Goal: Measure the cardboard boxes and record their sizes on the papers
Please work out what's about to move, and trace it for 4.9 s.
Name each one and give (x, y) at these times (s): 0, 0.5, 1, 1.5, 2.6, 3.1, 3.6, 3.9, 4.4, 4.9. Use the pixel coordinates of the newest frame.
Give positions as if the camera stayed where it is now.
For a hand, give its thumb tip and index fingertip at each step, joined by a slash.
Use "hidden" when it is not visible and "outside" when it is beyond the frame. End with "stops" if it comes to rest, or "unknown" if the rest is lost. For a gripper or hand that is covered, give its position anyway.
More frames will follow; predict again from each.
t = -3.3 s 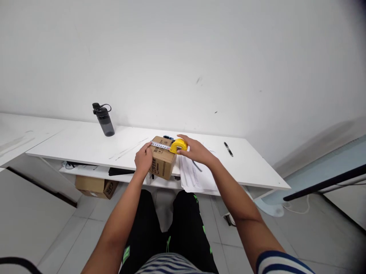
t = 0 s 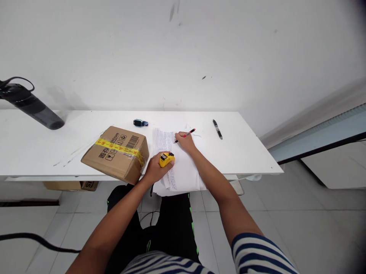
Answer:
small cardboard box with yellow tape: (117, 154) (117, 154) (117, 154) (117, 154) (122, 171) (123, 164) (126, 168) (116, 163) (122, 166) (123, 156)
yellow tape measure: (166, 159) (166, 159) (167, 162) (154, 221) (95, 147) (149, 159) (83, 148) (97, 131) (97, 145) (133, 158)
red pen: (185, 135) (185, 135) (180, 137) (114, 224) stops
left hand: (173, 162)/(170, 154) (173, 162)/(170, 154) (173, 166)/(170, 156) (169, 232)/(158, 201) (93, 162)/(93, 148) (94, 159)/(97, 148) (100, 166)/(91, 154) (75, 153)/(73, 143) (90, 151)/(95, 137) (93, 149)/(100, 137)
right hand: (176, 134)/(182, 140) (177, 134)/(182, 140) (177, 136)/(179, 141) (168, 152)/(163, 140) (92, 159)/(100, 139) (146, 169)/(152, 151) (78, 158)/(93, 141) (86, 139)/(105, 126) (94, 154)/(103, 134) (124, 169)/(139, 148)

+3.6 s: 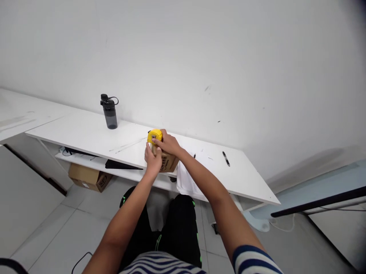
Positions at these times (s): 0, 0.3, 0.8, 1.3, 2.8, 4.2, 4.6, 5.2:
small cardboard box with yellow tape: (166, 160) (161, 154) (161, 160) (163, 154) (157, 164) (158, 159) (157, 156) (156, 151)
yellow tape measure: (155, 137) (164, 131) (161, 138) (180, 150) (144, 141) (166, 145) (150, 138) (195, 171)
left hand: (160, 150)/(151, 144) (151, 138)/(145, 134) (152, 141)/(154, 135) (152, 141)/(156, 136) (144, 151)/(141, 144) (146, 150)/(145, 143) unknown
right hand: (153, 141)/(158, 135) (160, 133)/(167, 130) (160, 142)/(164, 133) (175, 154)/(183, 146) (144, 145)/(149, 137) (165, 148)/(169, 140) (151, 144)/(156, 135) (207, 159)/(202, 155)

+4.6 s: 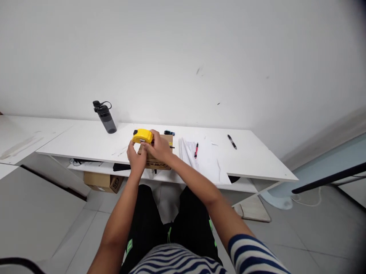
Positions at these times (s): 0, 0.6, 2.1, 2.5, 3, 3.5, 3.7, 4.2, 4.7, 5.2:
yellow tape measure: (143, 136) (196, 162) (195, 154) (195, 154) (195, 154) (195, 154) (194, 153) (195, 154) (177, 171) (160, 162)
red pen: (196, 150) (196, 150) (205, 144) (204, 144) (205, 144) (205, 145) (205, 145) (195, 149) stops
right hand: (144, 142)/(149, 132) (208, 146)/(203, 143) (198, 141)/(199, 147) (198, 141)/(200, 147) (199, 141)/(202, 146) (199, 141)/(205, 146) (199, 141)/(204, 146) (204, 142)/(201, 138) (186, 183)/(177, 164) (154, 171)/(162, 157)

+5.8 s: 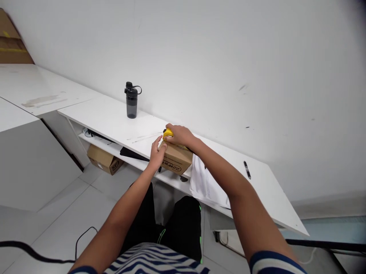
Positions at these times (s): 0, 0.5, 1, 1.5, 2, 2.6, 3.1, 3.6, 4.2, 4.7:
small cardboard box with yellow tape: (176, 156) (178, 153) (178, 156) (182, 155) (183, 155) (183, 152) (182, 152) (173, 153) (174, 155) (174, 155)
yellow tape measure: (168, 134) (204, 152) (169, 131) (189, 131) (185, 131) (201, 156) (190, 124) (177, 136) (170, 135) (166, 136)
left hand: (165, 145)/(162, 136) (164, 143)/(165, 138) (167, 144)/(162, 136) (175, 137)/(173, 131) (175, 139)/(173, 135) (175, 139)/(173, 135) (173, 139)/(170, 135) (159, 145)/(158, 142) (165, 144)/(162, 133) (164, 145)/(160, 134)
right hand: (166, 138)/(167, 131) (203, 156)/(202, 149) (167, 133)/(169, 126) (185, 127)/(195, 119) (184, 130)/(187, 125) (199, 156)/(203, 152) (187, 124)/(192, 121) (172, 136)/(173, 129) (165, 139)/(165, 129) (163, 140)/(161, 132)

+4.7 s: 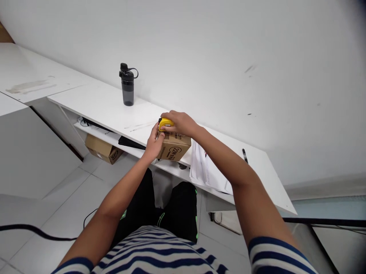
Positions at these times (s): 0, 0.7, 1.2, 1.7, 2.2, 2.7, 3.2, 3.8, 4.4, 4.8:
small cardboard box with yellow tape: (174, 144) (175, 138) (173, 142) (178, 135) (178, 126) stops
yellow tape measure: (166, 123) (208, 131) (185, 125) (182, 176) (198, 196) (211, 155) (202, 151) stops
red pen: (207, 146) (207, 146) (207, 146) (207, 146) (207, 146) (207, 146) (215, 154) (227, 149) stops
left hand: (163, 133)/(159, 122) (164, 131)/(166, 124) (166, 131)/(164, 123) (170, 124)/(159, 122) (197, 193)/(190, 184) (215, 156)/(208, 154) (207, 149)/(201, 149) (209, 150)/(203, 150) stops
right hand: (162, 128)/(161, 119) (204, 135)/(203, 124) (182, 129)/(186, 108) (178, 181)/(186, 161) (201, 198)/(193, 194) (222, 149)/(216, 141) (216, 146)/(214, 142) (219, 143)/(217, 149) stops

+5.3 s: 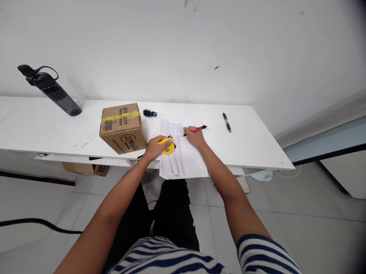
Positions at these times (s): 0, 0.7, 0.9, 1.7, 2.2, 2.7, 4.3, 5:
small cardboard box with yellow tape: (122, 129) (122, 129) (122, 129) (122, 129) (123, 136) hidden (127, 136) (127, 145)
yellow tape measure: (167, 145) (167, 146) (167, 146) (152, 153) (91, 109) (100, 121) (100, 107) (102, 114)
red pen: (195, 131) (195, 131) (196, 131) (155, 156) stops
left hand: (172, 142)/(169, 143) (172, 142)/(169, 143) (172, 142)/(169, 143) (141, 153)/(149, 144) (100, 132)/(90, 130) unknown
right hand: (185, 129)/(187, 135) (186, 129)/(189, 135) (186, 128)/(188, 135) (165, 154)/(162, 136) (89, 120)/(97, 106) (105, 127)/(94, 110) (98, 115)/(106, 103) (97, 118)/(105, 110)

